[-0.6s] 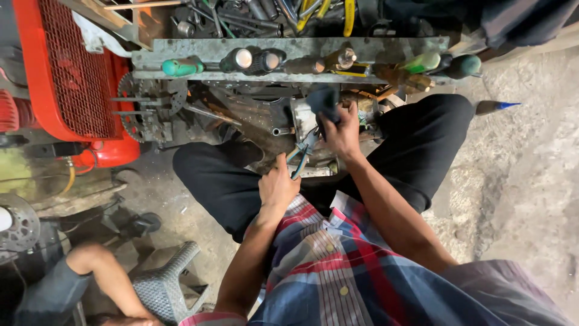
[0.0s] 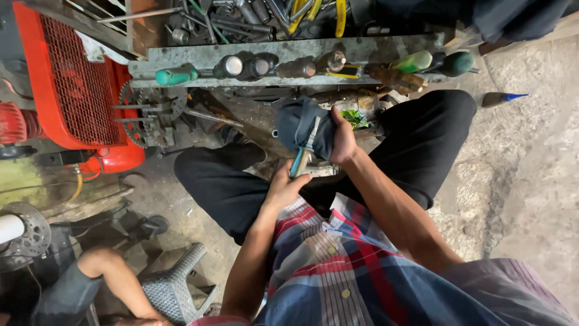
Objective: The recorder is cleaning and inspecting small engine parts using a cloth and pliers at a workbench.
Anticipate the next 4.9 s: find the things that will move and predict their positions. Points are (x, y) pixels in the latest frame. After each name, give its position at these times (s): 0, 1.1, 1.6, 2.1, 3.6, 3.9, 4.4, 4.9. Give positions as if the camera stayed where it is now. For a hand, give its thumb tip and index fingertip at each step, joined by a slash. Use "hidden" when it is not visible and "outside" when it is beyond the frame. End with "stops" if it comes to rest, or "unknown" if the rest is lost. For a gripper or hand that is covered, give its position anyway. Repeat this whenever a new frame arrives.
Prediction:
pliers with teal and beige handles: (305, 149) (289, 159) (296, 153) (293, 155) (282, 158) stops
dark blue cloth: (300, 125) (290, 129) (314, 160) (305, 120) (299, 161) (299, 154) (301, 158) (302, 158)
left hand: (307, 176)/(300, 167) (294, 176)/(288, 177) (302, 176)/(282, 160) (295, 177)/(278, 163) (273, 129)/(274, 136) (274, 129)/(274, 139) (276, 130)/(276, 141) (272, 132)/(276, 132)
right hand: (331, 107)/(303, 113) (297, 144)/(293, 137) (323, 119)/(301, 135) (306, 127)/(310, 128) (299, 149)/(291, 148) (299, 154)/(295, 140) (299, 156)/(295, 141) (300, 158)/(294, 146)

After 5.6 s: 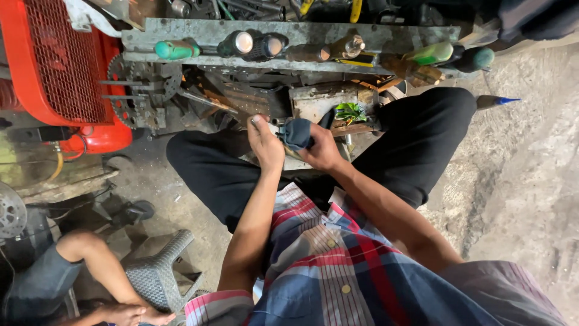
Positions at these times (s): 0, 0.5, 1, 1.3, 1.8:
pliers with teal and beige handles: (282, 142) (289, 145) (273, 133) (290, 128) (307, 148)
dark blue cloth: (298, 134) (299, 135) (305, 133) (308, 144) (313, 151)
left hand: (258, 117)/(269, 120) (267, 118)/(277, 124) (249, 106)/(253, 113) (273, 99)/(271, 112) (282, 103)/(284, 113)
right hand: (299, 146)/(295, 132) (303, 152)/(294, 138) (309, 135)/(304, 125) (300, 133)/(295, 133) (311, 129)/(303, 134)

